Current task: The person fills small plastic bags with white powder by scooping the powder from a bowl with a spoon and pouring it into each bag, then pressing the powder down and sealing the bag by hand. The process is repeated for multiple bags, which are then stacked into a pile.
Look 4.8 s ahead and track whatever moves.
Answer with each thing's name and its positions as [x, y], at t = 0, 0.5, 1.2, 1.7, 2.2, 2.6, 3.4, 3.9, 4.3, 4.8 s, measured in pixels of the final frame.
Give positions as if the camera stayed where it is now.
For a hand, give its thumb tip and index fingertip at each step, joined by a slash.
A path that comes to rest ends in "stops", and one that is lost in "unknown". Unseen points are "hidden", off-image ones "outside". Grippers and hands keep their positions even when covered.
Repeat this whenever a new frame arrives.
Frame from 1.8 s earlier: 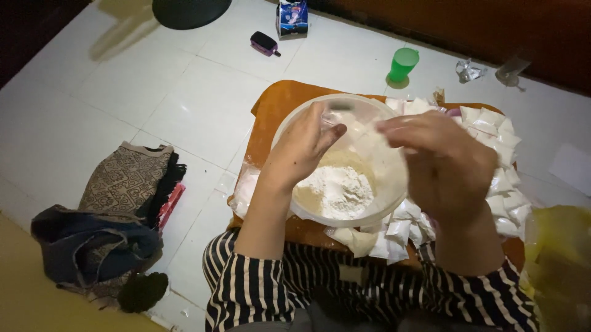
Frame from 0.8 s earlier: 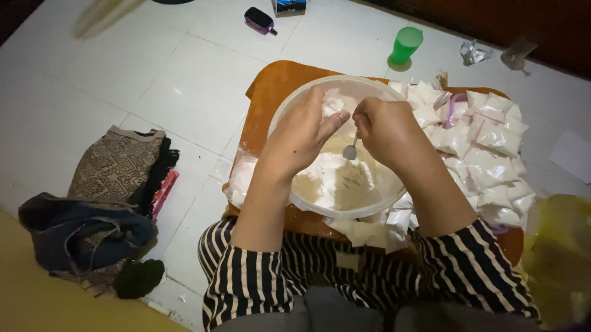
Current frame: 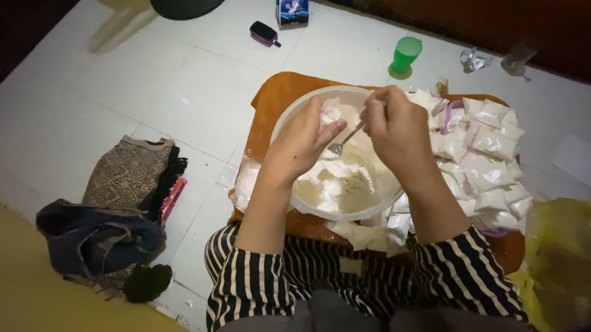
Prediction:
metal spoon: [354, 132] [424, 78] [360, 105] [413, 109] [351, 154] [347, 155] [431, 85] [420, 93] [369, 119] [372, 127]
small plastic bag of white powder: [331, 116] [328, 121] [330, 125] [324, 119] [326, 115] [328, 120] [329, 137] [331, 138] [331, 144] [329, 135]
left hand: [344, 119]/[326, 112] [340, 127]/[324, 117] [342, 131]/[326, 122] [337, 123]/[321, 115] [342, 122]/[324, 116] [341, 126]/[324, 117] [338, 148]/[320, 127] [341, 147]/[320, 128] [342, 147]/[325, 131] [344, 142]/[326, 127]
right hand: [373, 101]/[368, 107] [487, 44]/[480, 41] [379, 92]/[370, 92] [456, 93]/[443, 102] [350, 130]/[347, 126] [341, 134]/[345, 135] [484, 54]/[473, 51] [464, 62]/[457, 58] [383, 106]/[370, 106] [399, 144]/[385, 150]

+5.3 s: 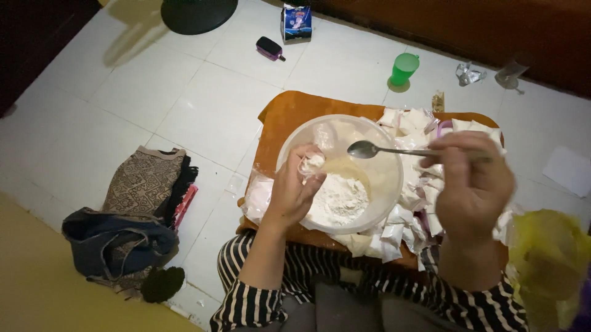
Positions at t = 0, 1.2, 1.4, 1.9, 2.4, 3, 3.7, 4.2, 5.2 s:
metal spoon: [411, 152] [376, 144] [402, 135] [381, 148] [373, 159] [347, 176] [362, 149] [412, 126] [356, 179]
small plastic bag of white powder: [312, 164] [319, 164] [323, 165] [327, 165] [321, 162] [321, 164] stops
left hand: [324, 172]/[318, 153] [334, 172]/[315, 157] [336, 174]/[318, 154] [336, 175]/[319, 156] [333, 170]/[318, 155] [334, 167]/[318, 157] [335, 172]/[317, 157] stops
right hand: [447, 147]/[437, 146] [403, 125]/[397, 126] [442, 115]/[437, 114] [414, 135]/[409, 130] [415, 170]/[408, 172] [352, 160]/[352, 157] [382, 128]/[378, 137] [463, 102]/[454, 102] [381, 194]/[375, 196]

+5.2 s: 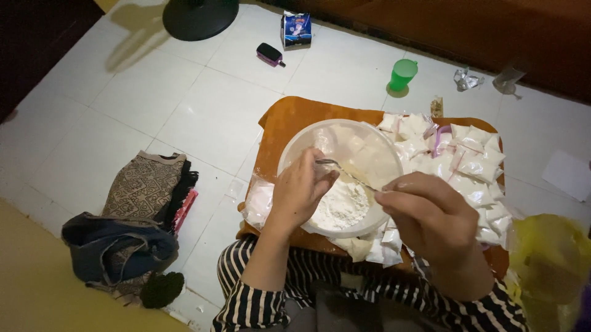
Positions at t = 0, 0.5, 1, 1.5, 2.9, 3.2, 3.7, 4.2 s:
metal spoon: [358, 180] [378, 166] hidden hidden hidden hidden hidden hidden
left hand: [337, 174]/[321, 161] [336, 172]/[318, 159] [334, 174]/[319, 161] [335, 173]/[318, 161] [331, 176]/[328, 159] [325, 167]/[329, 167] stops
right hand: [383, 195]/[377, 197] [389, 156]/[388, 150] [378, 174]/[375, 176] [372, 171]/[366, 169] [353, 164]/[347, 166] [346, 166]/[341, 167] [344, 169]/[341, 171] [347, 171]/[344, 173]

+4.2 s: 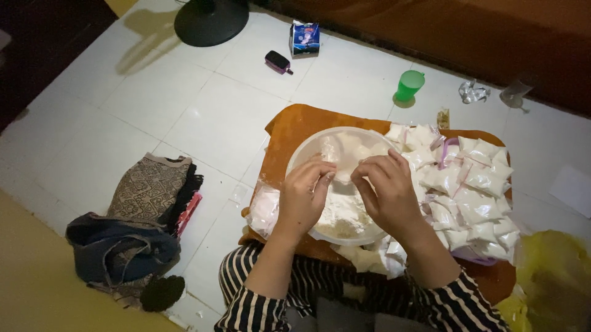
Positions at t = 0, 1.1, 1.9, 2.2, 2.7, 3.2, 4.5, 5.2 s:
left hand: [334, 170]/[338, 174] [334, 171]/[337, 176] [339, 175]/[342, 180] [339, 178]/[344, 168] [342, 182]/[342, 165] [339, 183]/[337, 172] [336, 179]/[324, 170] [333, 179]/[324, 172]
right hand: [356, 177]/[353, 178] [356, 179]/[358, 169] [356, 182]/[357, 172] [359, 178]/[365, 176] [354, 182]/[358, 176] [354, 182]/[361, 183] [353, 177]/[358, 178] [357, 173]/[359, 174]

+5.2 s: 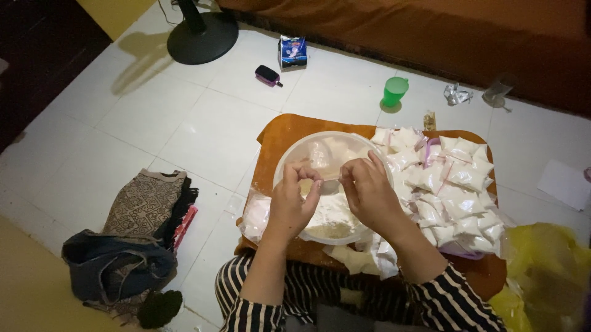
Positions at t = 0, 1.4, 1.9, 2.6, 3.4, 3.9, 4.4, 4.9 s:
small plastic bag of white powder: [330, 183] [328, 178] [441, 162] [466, 199] [470, 210] stops
left hand: [319, 184]/[310, 178] [319, 181]/[309, 179] [326, 181]/[310, 169] [302, 171]/[283, 166] [279, 239]/[276, 224] [285, 215]/[286, 201] [283, 213]/[283, 212] [288, 201]/[280, 181]
right hand: [343, 178]/[345, 179] [341, 178]/[335, 168] [464, 157]/[455, 157] [461, 194]/[462, 190] [348, 207]/[349, 203] [356, 198]/[352, 196] [359, 200]/[353, 197] [358, 194]/[355, 186]

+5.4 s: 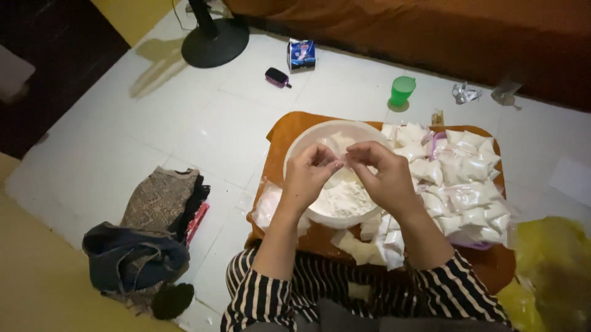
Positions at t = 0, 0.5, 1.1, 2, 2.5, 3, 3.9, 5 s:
small empty clear plastic bag: [341, 169] [339, 171] [342, 176] [341, 177] [341, 176] [343, 178] [308, 158] [307, 161]
left hand: [342, 166]/[332, 161] [333, 164]/[335, 162] [341, 181]/[334, 187] [349, 190]/[346, 160] [349, 184]/[343, 165] [352, 191]/[349, 163] [327, 159]/[313, 152] [328, 162]/[313, 153]
right hand: [354, 164]/[349, 149] [350, 171]/[357, 149] [351, 169]/[359, 154] [349, 174]/[358, 161] [353, 170]/[361, 160] [355, 174]/[361, 162] [375, 177]/[370, 183] [360, 142]/[359, 148]

